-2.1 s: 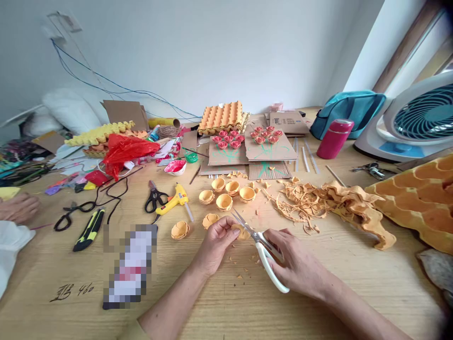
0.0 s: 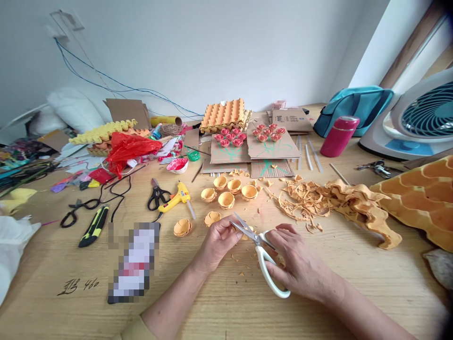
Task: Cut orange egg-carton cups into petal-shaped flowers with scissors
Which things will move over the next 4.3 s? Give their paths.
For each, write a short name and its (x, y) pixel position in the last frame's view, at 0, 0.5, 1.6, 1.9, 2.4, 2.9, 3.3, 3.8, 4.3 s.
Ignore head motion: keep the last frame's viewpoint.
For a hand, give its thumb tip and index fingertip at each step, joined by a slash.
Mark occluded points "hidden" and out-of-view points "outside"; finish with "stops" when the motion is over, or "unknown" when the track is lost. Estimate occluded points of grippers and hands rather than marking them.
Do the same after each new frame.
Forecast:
white-handled scissors: (259, 244) (259, 242) (266, 223) (276, 216) (276, 220) (260, 238) (258, 241) (258, 243) (259, 245)
orange petal-cut egg-carton cup: (242, 231) (239, 229) (253, 256) (254, 246) (253, 235) (234, 219) (235, 222) (237, 226) (237, 226)
left hand: (246, 232)/(247, 230) (243, 233)/(243, 229) (264, 262)/(253, 245) (263, 268)/(262, 230) (261, 247)/(255, 219) (239, 228)/(231, 206) (243, 233)/(234, 210) (247, 235)/(237, 217) (246, 235)/(238, 216)
right hand: (261, 258)/(272, 260) (263, 253)/(270, 259) (258, 250)/(261, 241) (264, 242)/(265, 229) (260, 245)/(264, 233) (254, 253)/(267, 259) (254, 256)/(260, 263) (254, 258)/(261, 265) (256, 257)/(264, 266)

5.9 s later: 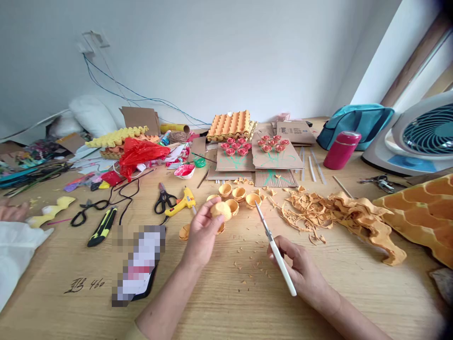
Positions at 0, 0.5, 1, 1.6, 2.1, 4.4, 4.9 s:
white-handled scissors: (271, 241) (270, 246) (267, 253) (269, 251) (268, 253) (281, 219) (280, 220)
orange petal-cut egg-carton cup: (222, 211) (211, 217) (210, 242) (220, 225) (208, 243) (212, 223) (212, 223)
left hand: (225, 215)/(218, 200) (207, 224)/(212, 211) (209, 255)/(210, 259) (222, 230)/(222, 219) (210, 250)/(213, 237) (314, 233)/(308, 223) (310, 233)/(302, 225)
right hand: (267, 252)/(274, 264) (268, 260)/(275, 272) (266, 266)/(279, 277) (266, 266)/(279, 276) (265, 267)/(276, 277) (296, 232)/(286, 214) (296, 233)/(288, 210)

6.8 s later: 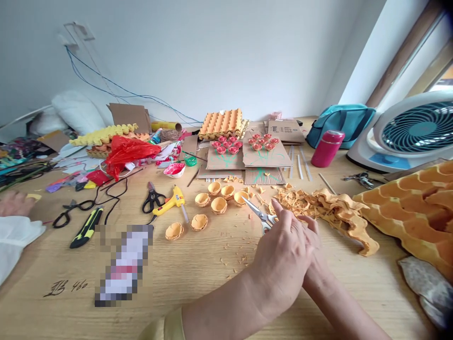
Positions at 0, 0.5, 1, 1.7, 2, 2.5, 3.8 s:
white-handled scissors: (263, 218) (269, 217) (267, 214) (268, 213) (264, 218) (259, 274) (257, 224)
orange egg-carton cup: (202, 199) (202, 199) (202, 199) (207, 204) (228, 222) (216, 216) (225, 223)
orange egg-carton cup: (202, 203) (202, 203) (202, 203) (209, 209) (230, 226) (218, 219) (227, 228)
right hand: (279, 231)/(270, 210) (270, 227)/(273, 201) (272, 226)/(275, 216) (271, 227)/(276, 231) (267, 231)/(272, 236) (266, 287)/(272, 294) (258, 235)/(261, 242)

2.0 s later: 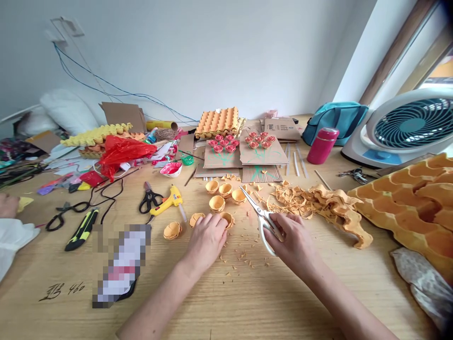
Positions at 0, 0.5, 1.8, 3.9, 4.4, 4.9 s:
white-handled scissors: (261, 214) (257, 270) (254, 221) hidden hidden (270, 207)
orange egg-carton cup: (226, 220) (214, 213) (223, 220) hidden hidden (252, 236)
orange egg-carton cup: (228, 224) (216, 217) (225, 225) (222, 222) stops
left hand: (224, 229)/(226, 231) (214, 223)/(215, 225) (217, 228)/(225, 228) unknown
right hand: (264, 227)/(270, 232) (265, 281)/(270, 288) (255, 231)/(259, 238) unknown

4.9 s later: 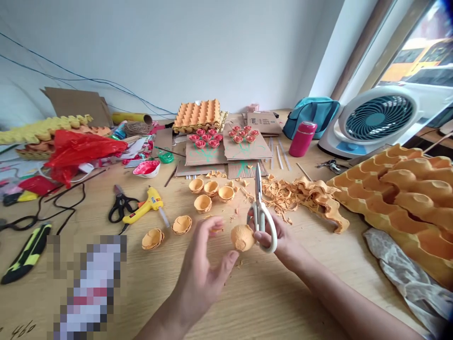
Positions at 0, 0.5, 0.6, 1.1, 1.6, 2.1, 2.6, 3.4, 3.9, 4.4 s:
white-handled scissors: (259, 205) (248, 223) (249, 220) (241, 225) (241, 223) (240, 226) (239, 229) (242, 225) (252, 211) (248, 215)
orange egg-carton cup: (243, 237) (225, 237) (225, 239) (238, 263) (239, 265) (240, 265) (238, 268) (236, 266) (236, 242) (238, 254)
right hand: (252, 235)/(249, 217) (241, 243)/(248, 234) (240, 243)/(245, 231) (242, 265)/(241, 243) (243, 265)/(242, 242) (240, 263)/(242, 244) (239, 262)/(239, 247) (242, 261)/(241, 243) (247, 238)/(244, 225) (241, 248)/(245, 232)

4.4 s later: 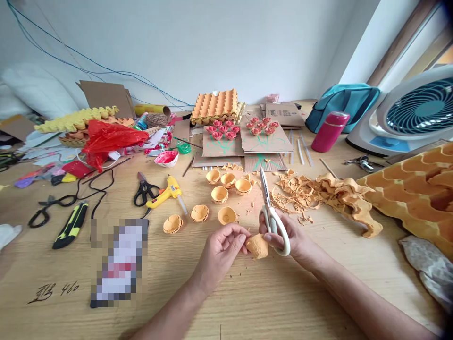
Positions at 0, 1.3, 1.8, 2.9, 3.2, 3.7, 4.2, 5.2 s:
white-handled scissors: (268, 208) (271, 207) (271, 209) (267, 212) (258, 229) (255, 233) stops
orange egg-carton cup: (257, 246) (254, 241) (253, 243) (241, 228) (235, 222) stops
left hand: (250, 238)/(250, 241) (242, 235)/(245, 235) (245, 232)/(244, 236) (239, 228)/(246, 222) (230, 222)/(240, 218) (230, 223)/(238, 215) (232, 225)/(239, 214) (235, 227)/(236, 210)
right hand: (262, 241)/(263, 225) (259, 237)/(260, 223) (261, 237)/(261, 225) (258, 236)/(261, 227) (255, 250)/(260, 244) (256, 253)/(258, 241) (258, 254)/(266, 247) (259, 254)/(265, 247)

